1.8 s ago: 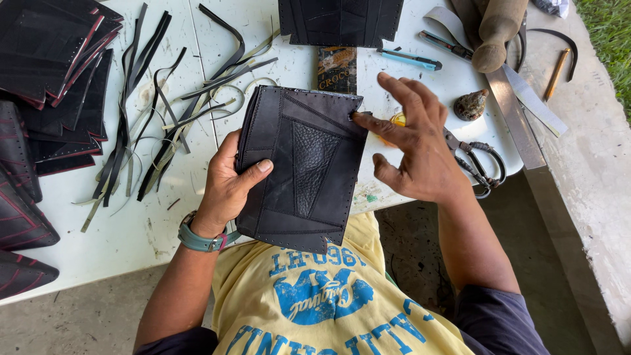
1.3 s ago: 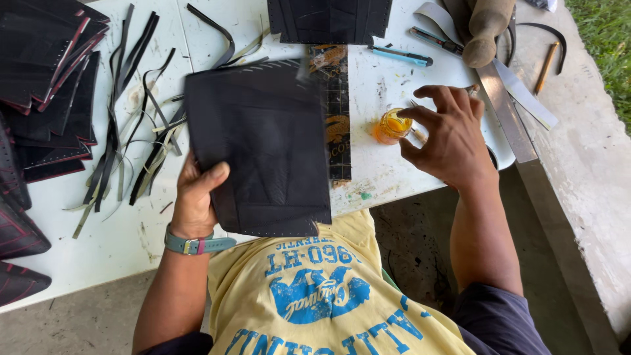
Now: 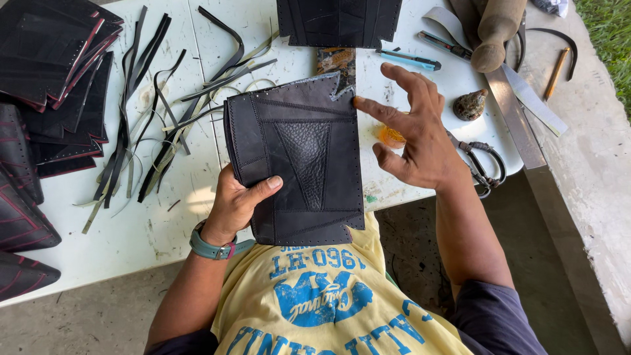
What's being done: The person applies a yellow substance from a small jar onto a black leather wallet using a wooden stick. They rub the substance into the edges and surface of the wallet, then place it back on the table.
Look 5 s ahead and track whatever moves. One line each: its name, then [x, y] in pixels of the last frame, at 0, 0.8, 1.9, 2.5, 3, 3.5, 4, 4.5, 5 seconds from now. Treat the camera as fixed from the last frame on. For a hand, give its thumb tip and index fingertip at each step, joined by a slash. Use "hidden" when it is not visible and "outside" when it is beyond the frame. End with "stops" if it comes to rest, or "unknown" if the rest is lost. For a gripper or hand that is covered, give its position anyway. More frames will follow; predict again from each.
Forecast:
black leather patchwork wallet: [296, 163] [260, 122] [266, 122] [243, 114] [246, 114] [251, 114] [249, 113] [250, 116] [241, 111]
left hand: [279, 180]/[280, 161] [259, 174]/[255, 139] [267, 171]/[261, 152] [262, 169]/[253, 156] [270, 172]/[262, 157] [273, 174]/[264, 157] [273, 172]/[264, 156] [273, 174]/[267, 159] [264, 169]/[254, 151]
right hand: [376, 151]/[359, 105] [396, 158]/[399, 130] [377, 179]/[362, 144] [389, 152]/[401, 133] [404, 200]/[391, 132] [370, 191]/[361, 129] [371, 184]/[354, 136] [367, 178]/[350, 142] [385, 166]/[378, 142]

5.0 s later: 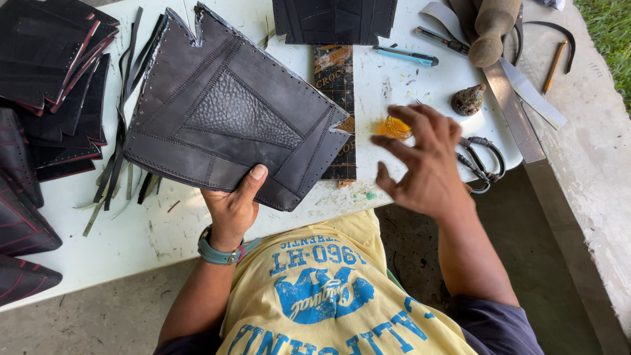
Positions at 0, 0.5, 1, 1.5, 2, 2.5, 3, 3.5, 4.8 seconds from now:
black leather patchwork wallet: [235, 110] [242, 110] [242, 98] [245, 97] [246, 94] [248, 91] [252, 87] [281, 88] [288, 139]
left hand: [260, 168]/[249, 151] [266, 166]/[257, 153] [271, 157]/[260, 142] [271, 153]/[261, 139] [273, 150]/[262, 137] [273, 148]/[263, 135] [277, 142]/[268, 132] [281, 135]/[290, 108] [265, 125]/[263, 78]
right hand: [381, 163]/[373, 139] [404, 141]/[403, 122] [368, 178]/[360, 123] [349, 196]/[337, 146] [355, 187]/[336, 151] [347, 193]/[325, 156] [342, 202]/[314, 186] [337, 118]/[288, 95] [396, 156]/[399, 131]

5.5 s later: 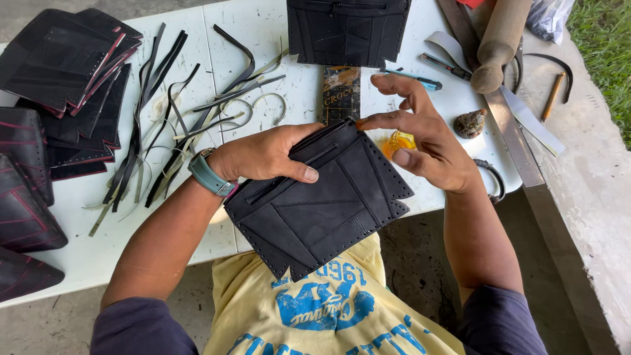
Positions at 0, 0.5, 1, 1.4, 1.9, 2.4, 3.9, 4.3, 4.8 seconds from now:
black leather patchwork wallet: [317, 197] [310, 194] [304, 191] [293, 194] [298, 203] [299, 198] [298, 167] [297, 167] [312, 173]
left hand: [318, 180]/[342, 144] [305, 172]/[327, 135] [295, 164]/[312, 121] [294, 171]/[314, 141] [305, 180]/[330, 149] [302, 175]/[325, 145] [286, 152]/[291, 118] [284, 154]/[288, 115] [294, 159]/[295, 123]
right hand: [396, 158]/[366, 132] [385, 164]/[365, 134] [395, 179]/[386, 149] [418, 185]/[387, 151] [362, 160]/[345, 125] [373, 169]/[359, 141] [405, 166]/[405, 143] [417, 172]/[418, 150] [398, 186]/[382, 126]

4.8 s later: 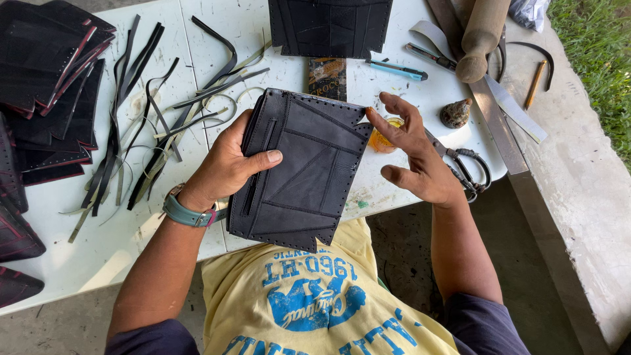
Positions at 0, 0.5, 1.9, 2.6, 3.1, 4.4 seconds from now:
black leather patchwork wallet: [299, 169] [298, 166] [295, 169] [301, 166] [298, 167] [290, 151]
left hand: [279, 155]/[279, 117] [280, 153]/[281, 119] [277, 155]/[276, 121] [284, 156]/[282, 125] [278, 155]/[275, 120] [275, 183]/[277, 164]
right hand: [386, 180]/[369, 118] [384, 173]/[363, 122] [407, 151]/[401, 136] [384, 162]/[359, 118] [401, 141]/[382, 105] [390, 168]/[395, 146]

